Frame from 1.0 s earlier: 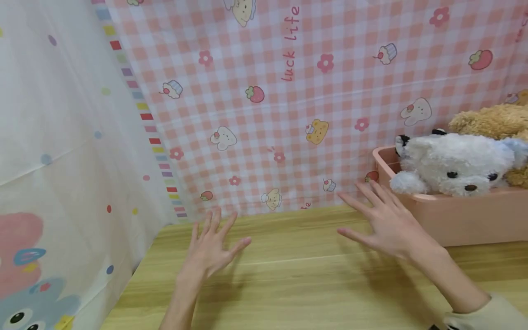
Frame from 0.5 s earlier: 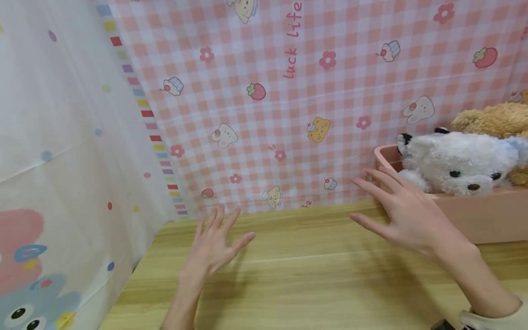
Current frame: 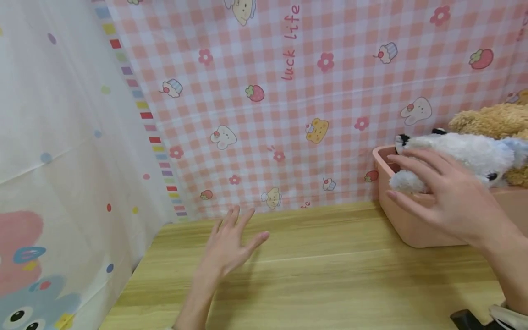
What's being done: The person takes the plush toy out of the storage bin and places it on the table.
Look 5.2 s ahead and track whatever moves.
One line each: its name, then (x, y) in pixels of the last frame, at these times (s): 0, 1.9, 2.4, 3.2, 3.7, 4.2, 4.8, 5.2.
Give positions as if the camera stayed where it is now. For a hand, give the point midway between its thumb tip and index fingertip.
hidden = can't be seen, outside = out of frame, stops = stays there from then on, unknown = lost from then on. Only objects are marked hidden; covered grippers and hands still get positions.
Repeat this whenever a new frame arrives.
pink plastic storage bin: (458, 209) (458, 209) (435, 212) (411, 214) (387, 218) (372, 220) (369, 220) (367, 217)
white teddy bear: (464, 159) (464, 159) (418, 170) (382, 179) (359, 183) (343, 186) (337, 180) (324, 173)
brown teddy bear: (521, 167) (521, 167) (493, 166) (469, 166) (436, 170) (418, 171) (414, 171) (403, 172)
left hand: (260, 218) (319, 206) (335, 200) (348, 182) (347, 178) (335, 180) (323, 174) (306, 167)

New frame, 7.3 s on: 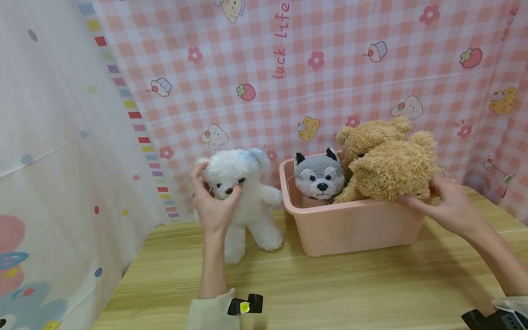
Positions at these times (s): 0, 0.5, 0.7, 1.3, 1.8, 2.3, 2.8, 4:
white teddy bear: (244, 196) (251, 203) (252, 204) (254, 199) stops
left hand: (225, 173) (240, 184) (239, 185) (243, 187) (253, 179) (283, 179) (303, 178) (317, 177)

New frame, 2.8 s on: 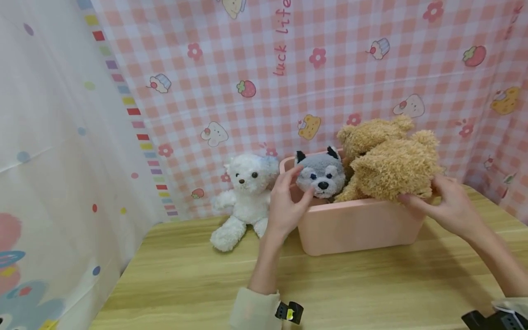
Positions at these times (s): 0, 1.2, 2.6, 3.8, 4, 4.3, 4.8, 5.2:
gray husky plush: (320, 177) (326, 182) (320, 179) (280, 157) (267, 160) (251, 166) (239, 183) (230, 194)
left hand: (304, 177) (318, 176) (308, 174) (254, 159) (245, 161) (227, 165) (219, 177) (211, 185)

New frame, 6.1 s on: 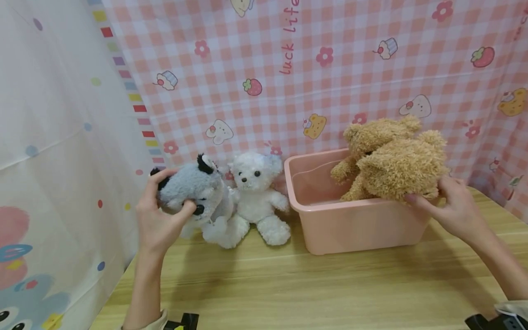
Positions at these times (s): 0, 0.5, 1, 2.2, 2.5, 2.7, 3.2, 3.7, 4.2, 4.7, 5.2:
gray husky plush: (200, 199) (187, 211) stops
left hand: (186, 184) (177, 195) (183, 194) (180, 195) (176, 193) (174, 192) (183, 190) (199, 189) (234, 188) (268, 188) (306, 185)

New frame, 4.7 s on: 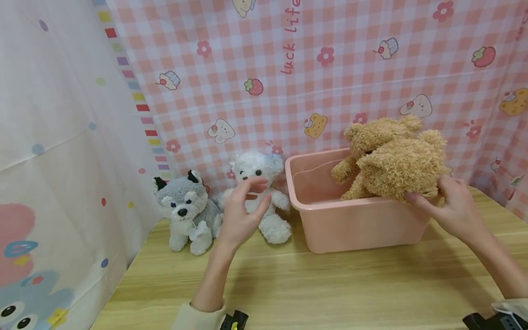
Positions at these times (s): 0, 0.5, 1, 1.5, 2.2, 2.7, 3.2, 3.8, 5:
brown teddy bear: (401, 168) (401, 168) (401, 168) (401, 168) (406, 167) (399, 169) (393, 170) (380, 156) (296, 148)
left hand: (269, 186) (307, 184) (342, 181) (369, 171) (392, 167) (386, 170) (375, 173) (351, 161) (262, 151)
right hand: (410, 194) (407, 192) (411, 194) (407, 188) (410, 193) (400, 189) (403, 193) (402, 197) (402, 198)

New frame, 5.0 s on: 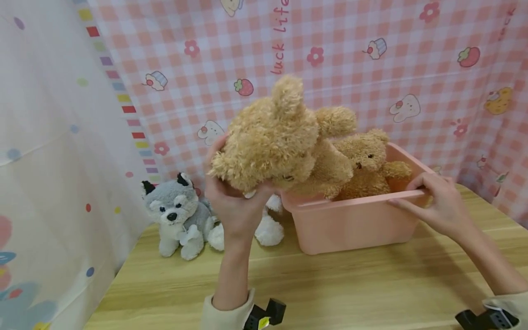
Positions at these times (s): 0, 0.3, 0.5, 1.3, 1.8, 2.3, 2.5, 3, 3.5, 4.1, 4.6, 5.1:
brown teddy bear: (287, 149) (274, 150) (263, 150) (226, 166) (199, 185) (184, 210) (178, 221) (156, 241) (142, 263) (146, 278) (148, 280) (153, 280)
left hand: (252, 153) (237, 156) (223, 157) (183, 169) (158, 181) (151, 194) (145, 197) (123, 200) (122, 212) (139, 224) (153, 228) (156, 229)

